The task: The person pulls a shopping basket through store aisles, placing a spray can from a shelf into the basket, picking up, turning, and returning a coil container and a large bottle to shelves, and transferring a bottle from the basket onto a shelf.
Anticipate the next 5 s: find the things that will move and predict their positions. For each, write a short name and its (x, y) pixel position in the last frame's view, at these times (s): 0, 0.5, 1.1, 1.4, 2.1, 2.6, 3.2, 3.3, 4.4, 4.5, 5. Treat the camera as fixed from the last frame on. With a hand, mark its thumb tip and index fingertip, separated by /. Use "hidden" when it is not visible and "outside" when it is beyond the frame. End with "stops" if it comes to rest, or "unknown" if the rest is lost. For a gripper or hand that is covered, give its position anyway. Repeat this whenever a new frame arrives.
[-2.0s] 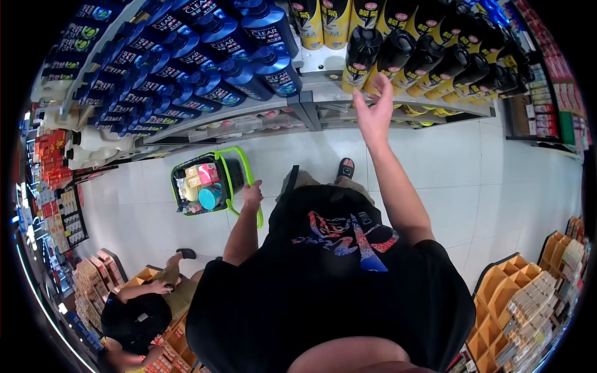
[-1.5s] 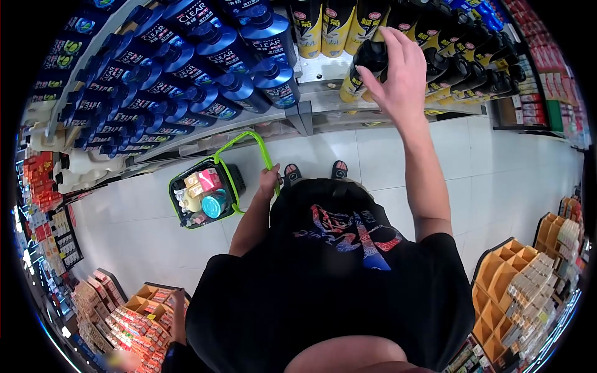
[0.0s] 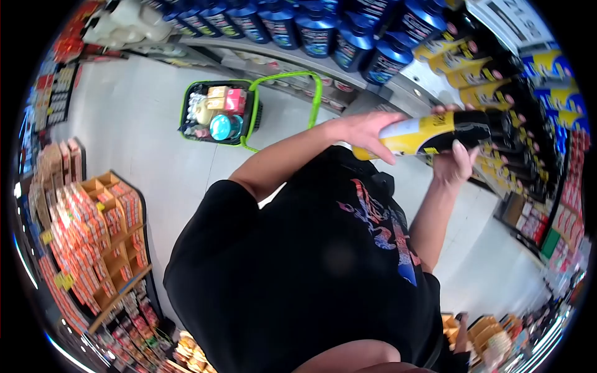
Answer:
yellow and black spray can: (424, 134) (435, 152) (448, 167) (450, 159) (448, 163) (449, 163) (444, 166) (446, 168) (445, 170) (445, 170) (437, 174)
left hand: (391, 160)/(407, 128) (405, 179)/(409, 139) (408, 198)/(425, 174) (412, 190)/(421, 159) (413, 188)/(423, 160) (411, 189)/(425, 151) (414, 194)/(427, 157) (416, 196)/(427, 156) (418, 173)/(423, 156) (420, 171)/(423, 155) (416, 160)/(411, 164)
right hand: (455, 143)/(466, 104) (449, 153)/(448, 126) (482, 179)/(462, 134) (460, 163)/(457, 138) (475, 171)/(458, 139) (464, 160)/(461, 143) (478, 178)/(457, 141) (478, 179)/(459, 142) (476, 187)/(455, 149) (477, 187)/(456, 149) (478, 187)/(458, 143)

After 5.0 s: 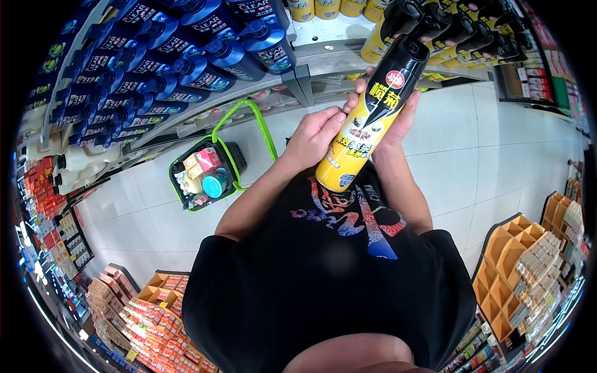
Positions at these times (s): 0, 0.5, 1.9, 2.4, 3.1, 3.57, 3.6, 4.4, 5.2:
yellow and black spray can: (372, 116) (372, 112) (369, 107) (371, 111) (345, 75) (337, 17) (340, 19) (344, 76) (287, 140)
left hand: (342, 118)/(346, 124) (353, 143)/(360, 127) (356, 147)/(358, 127) (361, 151)/(351, 124) (355, 130)/(344, 102) (355, 54)/(337, 35) (357, 55)/(339, 35) (340, 100)/(329, 78) (295, 158)/(274, 144)
right hand: (425, 95)/(369, 70) (423, 92)/(364, 67) (418, 87)/(359, 64) (416, 92)/(357, 73) (344, 115)/(347, 79) (359, 119)/(364, 101) (359, 121)/(364, 103) (353, 124)/(362, 99) (289, 167)/(276, 146)

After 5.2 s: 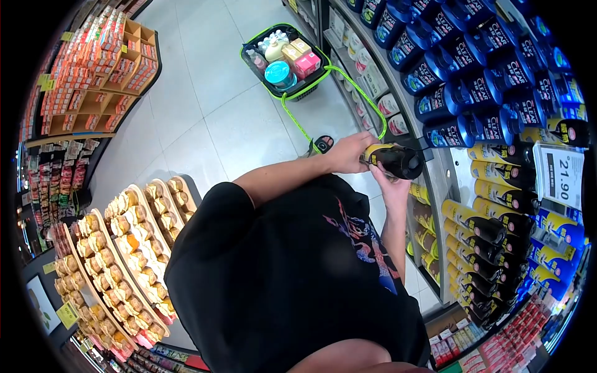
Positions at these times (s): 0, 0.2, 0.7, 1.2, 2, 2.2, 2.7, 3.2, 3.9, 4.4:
yellow and black spray can: (392, 159) (390, 156) (386, 128) (419, 149) (475, 199) stops
left hand: (369, 167)/(380, 145) (370, 164)/(380, 143) (365, 134)/(377, 115) (397, 154)/(415, 138) (455, 206)/(466, 197) (456, 208)/(469, 195) (419, 193)/(434, 177) (310, 88)/(311, 80) (296, 33)/(286, 28) (298, 31)/(290, 27)
right hand: (373, 167)/(389, 152) (372, 162)/(389, 148) (367, 129)/(383, 120) (400, 147)/(423, 150) (408, 246)/(417, 250) (409, 243)/(418, 246) (417, 215)/(426, 213) (392, 147)/(401, 143) (315, 130)/(319, 132) (316, 111)/(321, 116)

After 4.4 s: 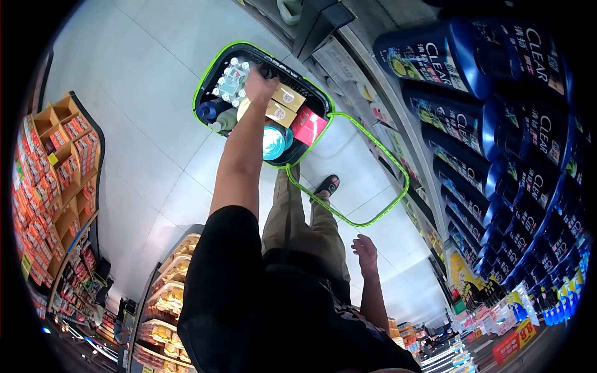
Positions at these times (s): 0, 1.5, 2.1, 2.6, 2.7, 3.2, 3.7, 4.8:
green and black wheeled shopping basket: (264, 104) (264, 104) (264, 104) (264, 104) (264, 104) (264, 104) (264, 104) (266, 116)
yellow and black spray can: (266, 72) (430, 286) (473, 271) (475, 264) (475, 262) (468, 264) stops
left hand: (277, 79)/(260, 70) (430, 327)/(450, 321) (464, 290)/(473, 283) (467, 283)/(476, 275) (466, 281)/(477, 272) (460, 290)/(476, 288) (381, 268)/(386, 258) (336, 242)/(335, 229)
right hand: (356, 243)/(358, 236) (427, 287)/(428, 277) (435, 280)/(435, 273) (428, 278)/(427, 271) (429, 277)/(428, 271) (425, 274)/(424, 268) (404, 240)/(400, 235) (373, 236)/(367, 239)

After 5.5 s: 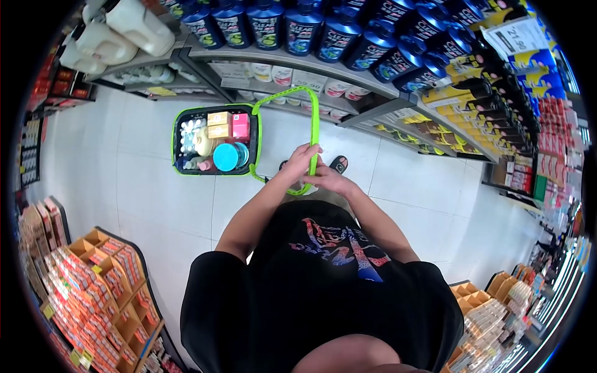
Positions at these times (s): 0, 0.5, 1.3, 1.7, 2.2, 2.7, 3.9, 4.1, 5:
green and black wheeled shopping basket: (217, 140) (225, 154) (265, 186) (283, 197) (306, 208) (329, 207) (391, 190) (400, 194) (456, 230)
left hand: (318, 147)/(322, 152) (310, 154)/(312, 165) (319, 179)/(316, 192) (327, 194)/(323, 206) (346, 202)/(340, 214) (366, 201)/(359, 211) (401, 207)/(398, 209) (407, 209)/(405, 211) (452, 224)/(451, 228)
right hand: (305, 180)/(304, 178) (345, 197)/(344, 199) (377, 237)/(376, 236) (382, 236)/(377, 235) (388, 252)/(384, 251) (388, 255)/(384, 254) (437, 246)/(433, 245) (432, 252)/(428, 250) (449, 269)/(445, 268)

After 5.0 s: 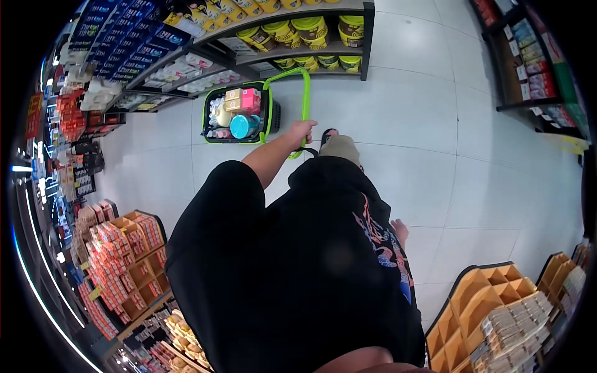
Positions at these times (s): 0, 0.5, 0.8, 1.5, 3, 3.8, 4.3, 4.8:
green and black wheeled shopping basket: (239, 114) (279, 98) (302, 84) (359, 78) (416, 63) (454, 56) (478, 52) (495, 32)
left hand: (316, 123)/(308, 127) (371, 119)/(365, 121) (397, 119)/(392, 122) (423, 115)/(419, 119) (473, 101)/(472, 107) (504, 101)/(501, 108) (515, 89)/(515, 91) (518, 53)/(519, 57)
right hand: (399, 219)/(396, 219) (418, 195)/(416, 193) (457, 200)/(454, 202) (497, 161)/(493, 162) (516, 92)/(515, 94) (514, 54)/(512, 56) (515, 58)/(513, 60) (512, 41)/(510, 44)

